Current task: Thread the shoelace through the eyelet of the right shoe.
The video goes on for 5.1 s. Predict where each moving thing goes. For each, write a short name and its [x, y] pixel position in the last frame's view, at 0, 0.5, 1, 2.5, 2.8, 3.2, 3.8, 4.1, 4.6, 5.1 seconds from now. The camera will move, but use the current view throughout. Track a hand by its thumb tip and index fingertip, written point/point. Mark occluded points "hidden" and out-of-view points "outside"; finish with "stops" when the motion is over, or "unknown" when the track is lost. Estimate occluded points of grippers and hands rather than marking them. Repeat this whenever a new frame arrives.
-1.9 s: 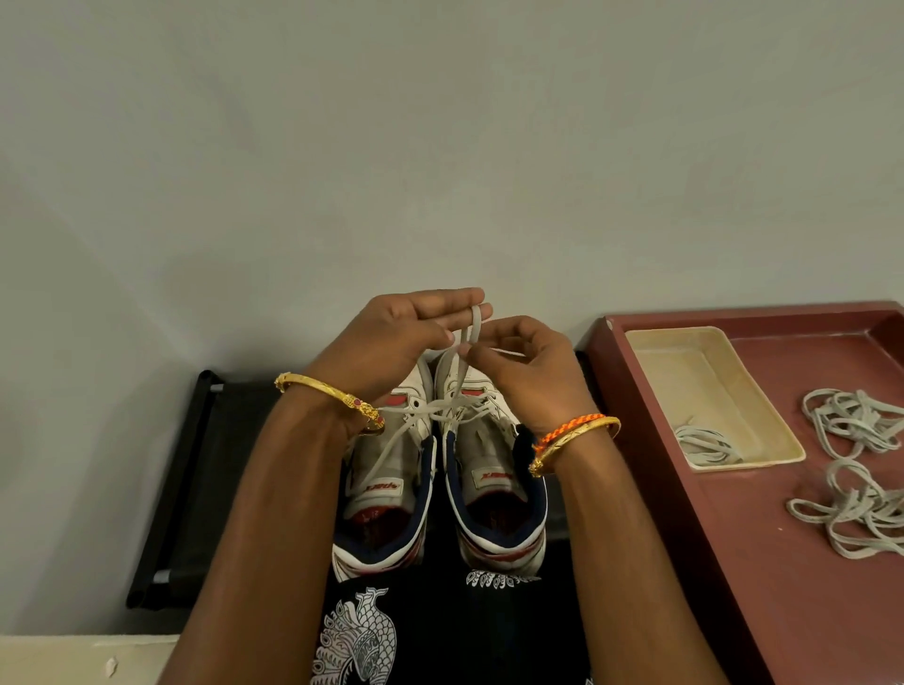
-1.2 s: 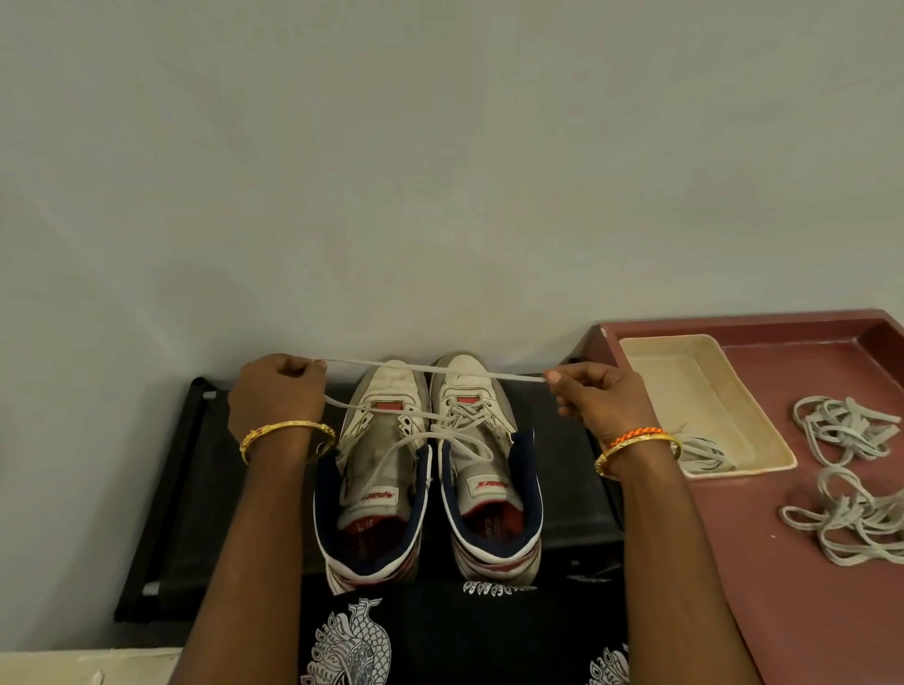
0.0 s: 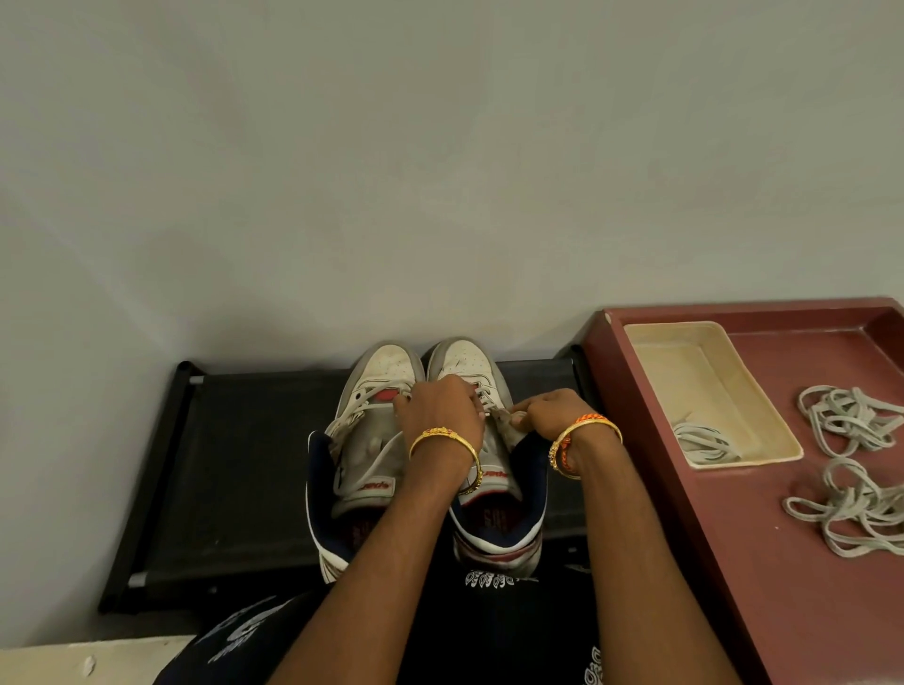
white shoelace: [489, 404] [494, 408] [491, 405] [464, 413] [519, 415] [466, 410] [467, 412] [472, 411] [539, 434] [514, 435]
left hand: [471, 401]/[477, 405] [485, 400]/[489, 405] [498, 411]/[487, 389] [412, 400]/[427, 415] [416, 420]/[428, 415] [413, 417]/[423, 409] [390, 416]/[399, 418] [383, 414]/[396, 423] [556, 416]/[563, 421] [421, 444]/[421, 451]
right hand: [522, 424]/[507, 415] [525, 420]/[511, 410] [507, 409]/[502, 422] [534, 433]/[521, 443] [680, 384]/[670, 377] [548, 419]/[539, 389] [573, 433]/[568, 436] [579, 426]/[575, 430] [567, 390]/[567, 354] [613, 426]/[618, 416]

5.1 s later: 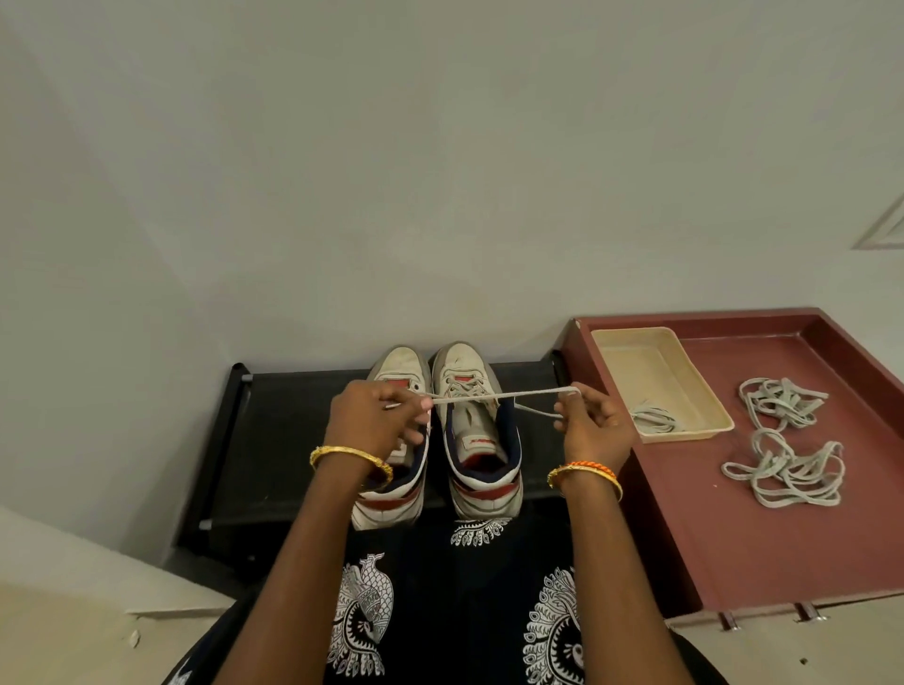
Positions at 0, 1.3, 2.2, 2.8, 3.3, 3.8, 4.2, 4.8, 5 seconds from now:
white shoelace: [494, 395] [464, 386] [456, 389] [437, 393] [425, 394] [434, 379] [430, 386] [465, 393] [458, 377]
left hand: [427, 397]/[427, 403] [441, 411]/[445, 405] [436, 407]/[440, 404] [395, 367]/[407, 372] [395, 358]/[397, 352] [423, 363]/[433, 365] [387, 325]/[405, 325] [446, 395]/[451, 382] [451, 356]/[461, 347]
right hand: [570, 392]/[574, 385] [485, 381]/[480, 377] [445, 408]/[441, 410] [485, 423]/[492, 389] [483, 422]/[495, 401] [490, 419]/[499, 404] [490, 418]/[497, 404] [482, 400]/[491, 398] [489, 379]/[490, 376]

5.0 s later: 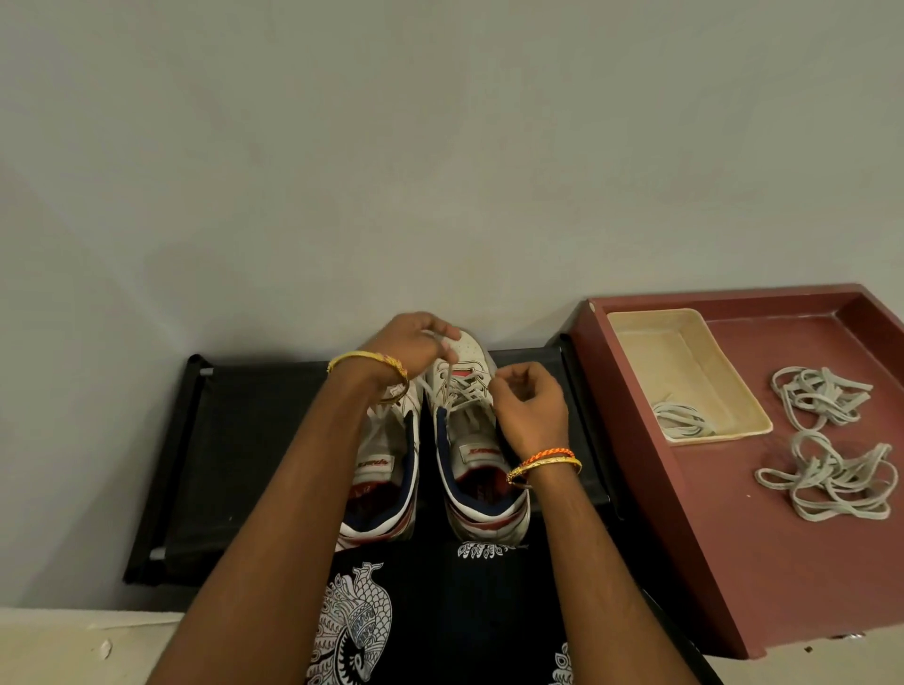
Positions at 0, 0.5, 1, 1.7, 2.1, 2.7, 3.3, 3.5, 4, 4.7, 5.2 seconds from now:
white shoelace: [455, 379] [431, 327] [430, 361] [464, 391] [453, 383] [461, 383] [463, 382] [497, 394] [498, 395] [475, 395] [507, 389]
left hand: [446, 353]/[459, 341] [416, 284]/[414, 267] [335, 342]/[317, 334] [458, 377]/[459, 379] [468, 391]/[470, 391] [479, 401]/[480, 405] [480, 401]/[484, 379] [451, 414]/[462, 361] [453, 413]/[428, 402] [452, 417]/[432, 404] [456, 414]/[439, 401]
right hand: [492, 379]/[494, 376] [452, 337]/[443, 332] [536, 367]/[526, 358] [476, 401]/[482, 400] [509, 406]/[504, 410] [513, 407]/[503, 402] [503, 403]/[499, 404] [552, 353]/[544, 356] [527, 352]/[524, 360] [506, 403]/[505, 406] [568, 333]/[559, 343]

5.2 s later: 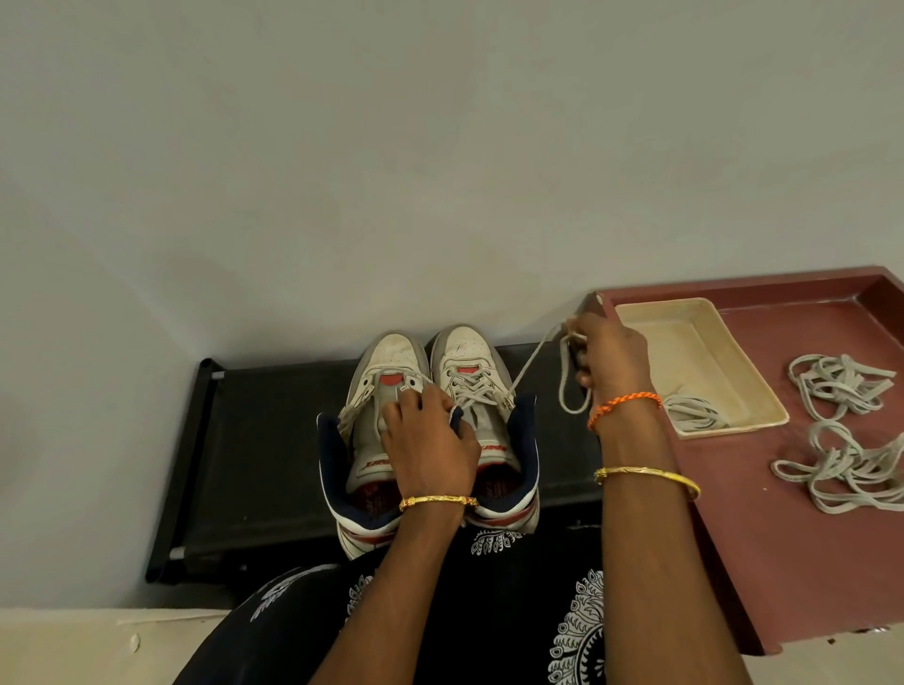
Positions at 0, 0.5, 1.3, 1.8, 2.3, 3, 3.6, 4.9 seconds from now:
white shoelace: [511, 386] [474, 389] [477, 387] [510, 384] [478, 388] [470, 390] stops
left hand: [462, 412]/[444, 399] [441, 395]/[443, 395] [440, 375]/[428, 366] [439, 409]/[441, 403] [446, 408]/[443, 407] [430, 413]/[433, 403] [431, 394]/[440, 399] [421, 382]/[424, 384]
right hand: [572, 328]/[563, 338] [506, 399]/[508, 410] [569, 361]/[563, 344] [534, 370]/[537, 333] [499, 379]/[493, 378] [465, 404]/[460, 400] [455, 406]/[456, 399] [497, 413]/[508, 409]

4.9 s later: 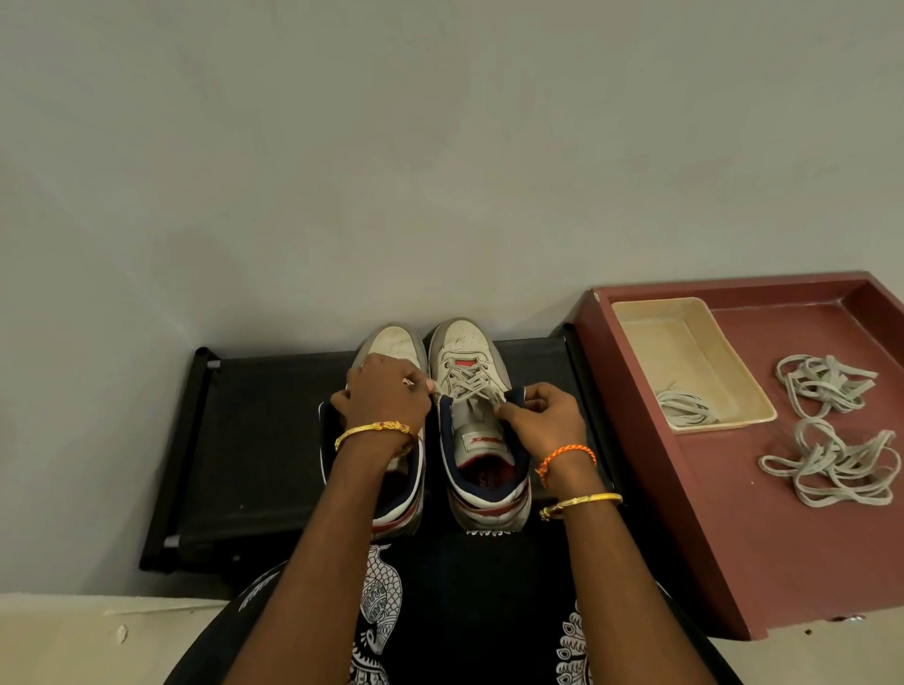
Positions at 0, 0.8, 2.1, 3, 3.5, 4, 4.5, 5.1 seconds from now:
white shoelace: [463, 383] [462, 381] [457, 384] [469, 309] [451, 332] [476, 377] stops
left hand: [422, 373]/[425, 376] [432, 392]/[437, 376] [433, 390]/[438, 384] [453, 290]/[453, 272] [401, 319]/[399, 324] [477, 378]/[472, 379] [483, 395]/[484, 387] [496, 389]/[491, 391]
right hand: [497, 406]/[507, 402] [521, 403]/[522, 403] [504, 394]/[518, 404] [467, 314]/[460, 307] [517, 344]/[509, 336] [487, 385]/[488, 382] [501, 407]/[501, 400] [503, 394]/[504, 398]

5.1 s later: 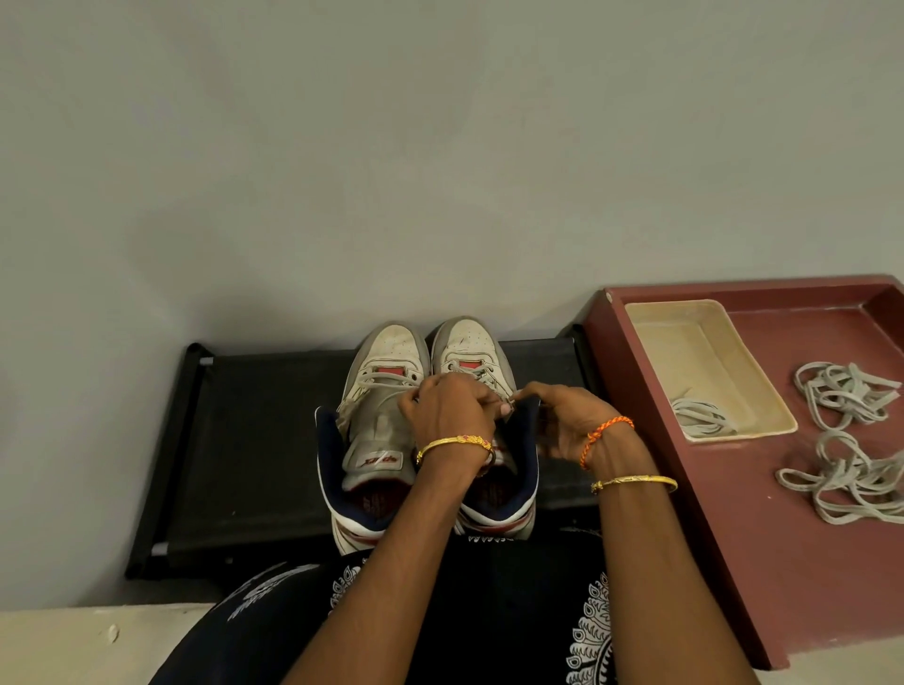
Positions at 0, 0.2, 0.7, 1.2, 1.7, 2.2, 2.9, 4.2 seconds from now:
white shoelace: [489, 381] [488, 382] [528, 389] [487, 394] [488, 391] [509, 406] [481, 397] [472, 410]
left hand: [504, 395]/[498, 398] [489, 404]/[491, 395] [464, 409]/[435, 357] [436, 381]/[447, 397] [419, 400]/[423, 413] [454, 393]/[431, 380] [450, 401]/[445, 410] [416, 387]/[417, 389]
right hand: [511, 401]/[512, 405] [515, 415]/[512, 415] [614, 350]/[614, 351] [531, 390]/[528, 395] [552, 391]/[541, 391] [585, 364]/[583, 352] [497, 404]/[495, 401] [497, 439]/[519, 380]

